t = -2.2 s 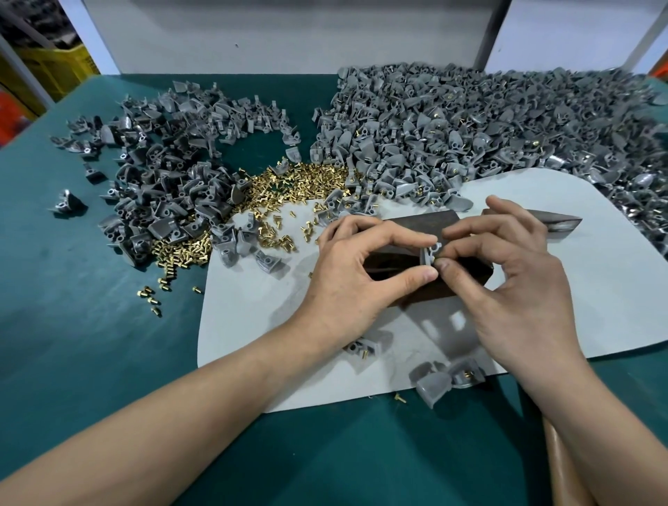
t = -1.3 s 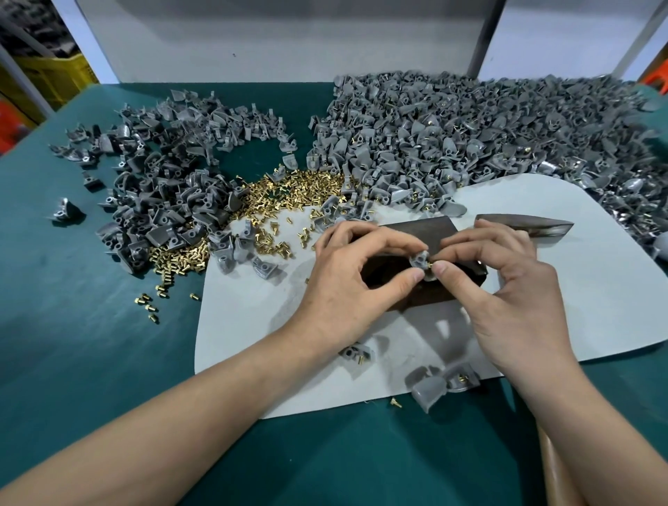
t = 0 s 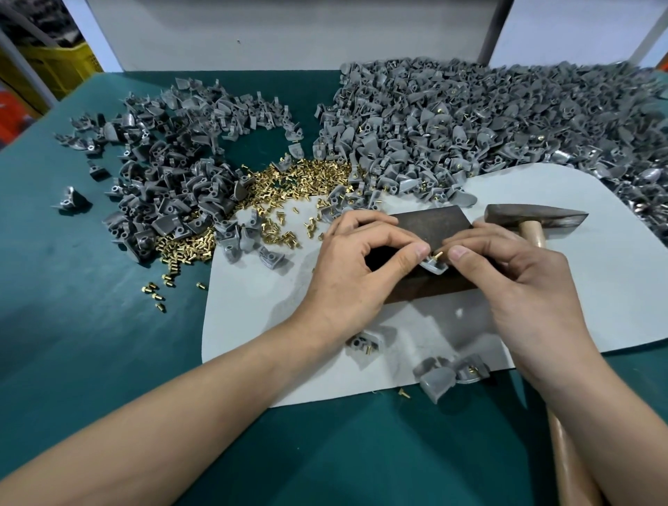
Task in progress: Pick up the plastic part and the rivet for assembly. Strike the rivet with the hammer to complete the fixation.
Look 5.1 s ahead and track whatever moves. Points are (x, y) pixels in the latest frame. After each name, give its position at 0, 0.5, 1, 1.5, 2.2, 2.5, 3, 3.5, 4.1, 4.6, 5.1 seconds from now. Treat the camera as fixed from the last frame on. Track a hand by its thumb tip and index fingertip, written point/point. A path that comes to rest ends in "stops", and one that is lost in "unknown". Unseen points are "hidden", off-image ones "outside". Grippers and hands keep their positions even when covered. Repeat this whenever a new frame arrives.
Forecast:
wooden-handled hammer: (561, 438) (561, 438) (561, 438) (561, 438) (561, 438) (561, 438) (597, 319) (568, 257) (546, 251) (557, 228) (618, 203)
gray plastic part: (433, 265) (432, 269) (433, 270) (432, 269) (433, 272) (435, 270) (429, 260) (428, 247) stops
brass rivet: (438, 256) (436, 260) hidden hidden hidden (437, 260) (428, 255) (428, 245) (428, 246) (424, 244) (426, 241)
left hand: (424, 247)/(424, 245) (430, 248)/(427, 254) (430, 249)/(424, 261) (431, 248)/(424, 260) (430, 250)/(420, 261) (430, 249)/(420, 261) (418, 247)/(416, 247) (415, 251)/(415, 243) (414, 252)/(413, 258) (412, 252)/(412, 252) (419, 247)/(414, 251)
right hand: (440, 250)/(437, 257) (429, 257)/(436, 262) (428, 258)/(436, 267) (428, 256)/(433, 263) (427, 259)/(431, 266) (483, 225)/(471, 227) (537, 282)/(539, 262) (518, 255)/(488, 185) (500, 256)/(475, 190) (513, 231)/(483, 164) (579, 214)/(594, 126)

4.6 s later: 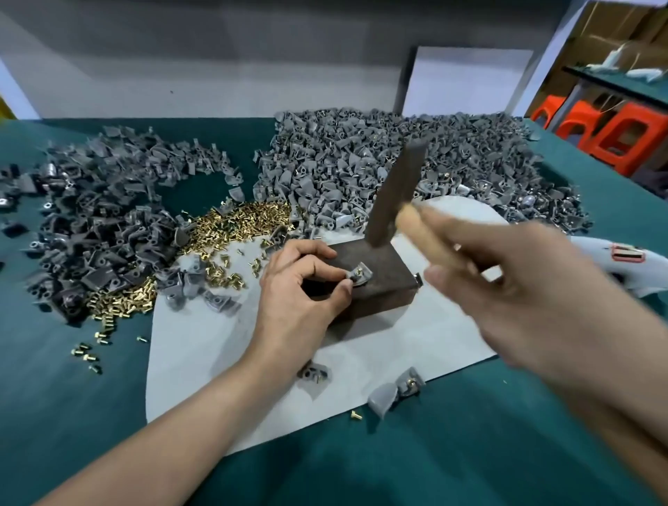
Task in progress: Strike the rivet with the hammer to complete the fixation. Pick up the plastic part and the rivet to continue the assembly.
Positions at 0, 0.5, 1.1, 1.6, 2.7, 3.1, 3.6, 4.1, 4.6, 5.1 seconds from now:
wooden-handled hammer: (444, 256) (477, 235) (455, 303) (438, 304) (502, 276) (485, 307) (470, 287) (483, 329) stops
left hand: (350, 281)/(349, 282) (355, 276)/(350, 281) (350, 275)/(348, 284) (348, 279)/(343, 283) (344, 282)/(339, 279) (298, 113)/(286, 94) (147, 195)/(156, 204) (297, 220)/(288, 217) (332, 257)/(326, 257) (210, 260)/(216, 264)
right hand: (417, 259)/(389, 207) (462, 242)/(459, 179) (445, 287)/(423, 280) (439, 301)/(397, 267) (478, 256)/(462, 235) (465, 284)/(466, 249) (459, 293)/(464, 261) (413, 255)/(412, 213) (337, 288)/(333, 262) (351, 285)/(348, 257)

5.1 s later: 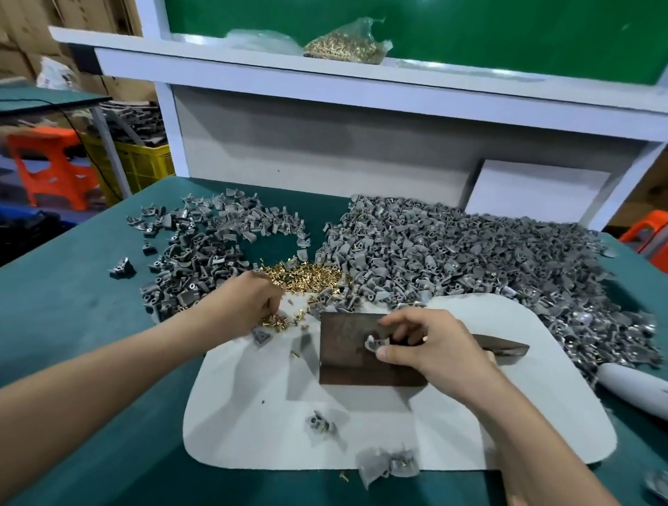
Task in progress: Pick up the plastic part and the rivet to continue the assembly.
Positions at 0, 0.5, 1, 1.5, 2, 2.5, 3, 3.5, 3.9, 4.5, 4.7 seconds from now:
left hand: (268, 303)/(271, 307) (305, 291)/(310, 281) (374, 340)/(376, 311) (373, 344)/(373, 337) (371, 341)/(369, 342) (371, 349)/(368, 342) (369, 345)/(368, 345) (368, 347)/(369, 347) (367, 345)/(368, 346) (372, 350)/(370, 349) (373, 352)/(368, 350)
right hand: (373, 353)/(375, 328) (392, 309)/(382, 296) (385, 317)/(380, 318) (387, 331)/(388, 330) (375, 346)/(368, 335) (369, 339)/(364, 332) (378, 346)/(374, 347) (372, 349)/(368, 347) (370, 346)/(369, 347) (375, 342)/(373, 341) (374, 343)/(371, 343)

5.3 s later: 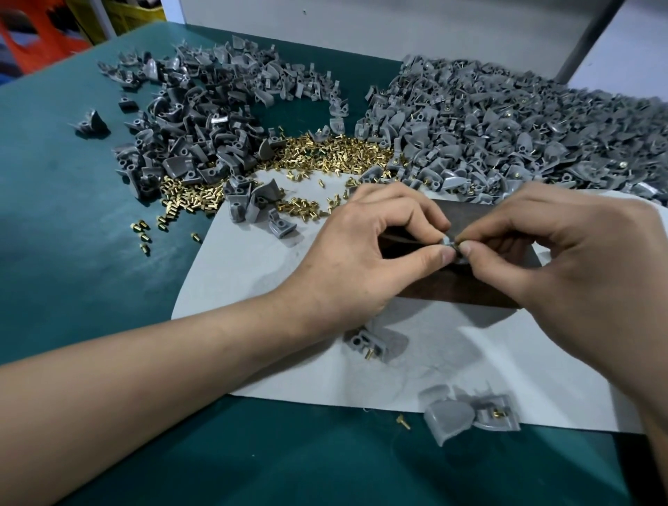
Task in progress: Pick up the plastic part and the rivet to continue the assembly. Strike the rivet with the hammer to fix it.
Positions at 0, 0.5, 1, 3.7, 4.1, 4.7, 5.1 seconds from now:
wooden-handled hammer: (658, 443) (658, 443) (643, 363) hidden hidden (630, 275) (651, 270)
gray plastic part: (454, 251) (454, 251) (462, 249) hidden hidden (454, 229) (452, 228)
left hand: (449, 258)/(439, 258) (451, 258)/(442, 258) (446, 244)/(447, 251) unknown
right hand: (453, 245)/(452, 251) (452, 261)/(446, 251) (640, 371)/outside unknown

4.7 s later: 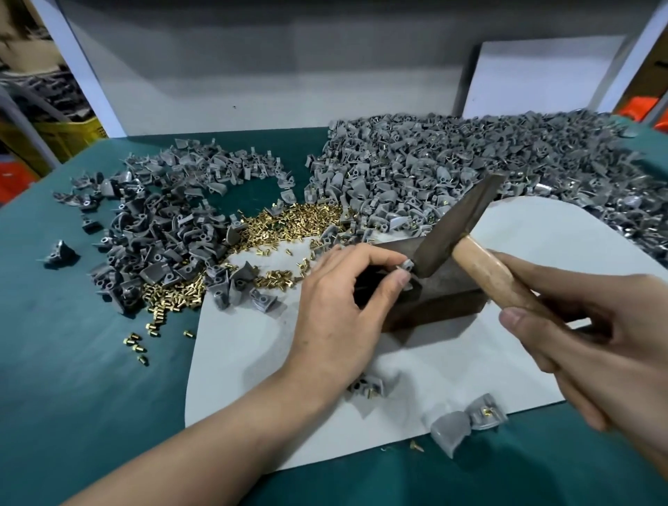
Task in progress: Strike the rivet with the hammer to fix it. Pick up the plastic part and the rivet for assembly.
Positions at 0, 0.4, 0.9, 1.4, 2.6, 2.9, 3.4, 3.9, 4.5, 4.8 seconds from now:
wooden-handled hammer: (511, 292) (518, 288) (579, 265) (539, 346) stops
gray plastic part: (407, 268) (405, 268) (401, 278) (398, 278) (409, 283) (408, 284) (414, 281) stops
left hand: (406, 272)/(408, 261) (405, 274)/(404, 265) (404, 274)/(400, 268) (397, 278)/(392, 272) (406, 268)/(401, 257) (399, 269)/(395, 271) (407, 269)/(406, 259) (403, 276)/(409, 268) (408, 272)/(407, 275) (409, 268)/(409, 275)
right hand: (521, 323)/(459, 258) (519, 321)/(455, 256) (600, 289)/(580, 236) (423, 275)/(414, 259) (395, 260)/(391, 259) (392, 261)/(393, 261) (401, 270)/(407, 272) (405, 284)/(414, 273) (401, 280)/(407, 269) (412, 284)/(406, 278)

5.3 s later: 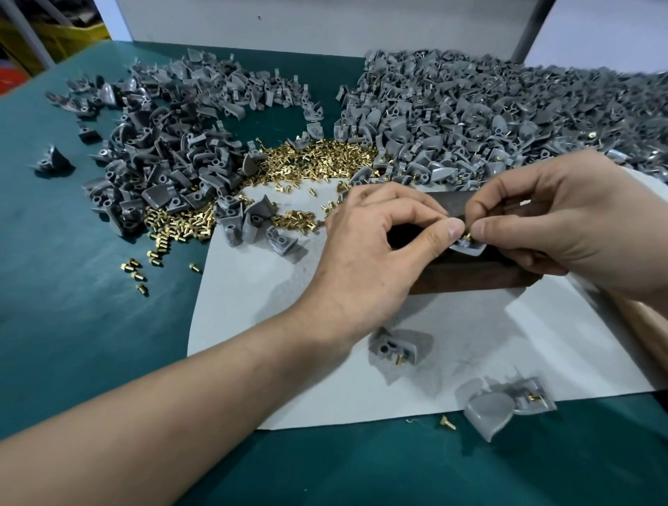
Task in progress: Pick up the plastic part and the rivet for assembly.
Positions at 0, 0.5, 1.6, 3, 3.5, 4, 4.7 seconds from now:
gray plastic part: (469, 245) (468, 246) (466, 245) (467, 246) (468, 247) (463, 247) (455, 249)
right hand: (456, 235)/(462, 235) (471, 241)/(456, 234) (471, 238)/(453, 235) (483, 241)/(462, 236) (479, 245)/(458, 236) (465, 248)/(457, 238) (450, 242)/(455, 240)

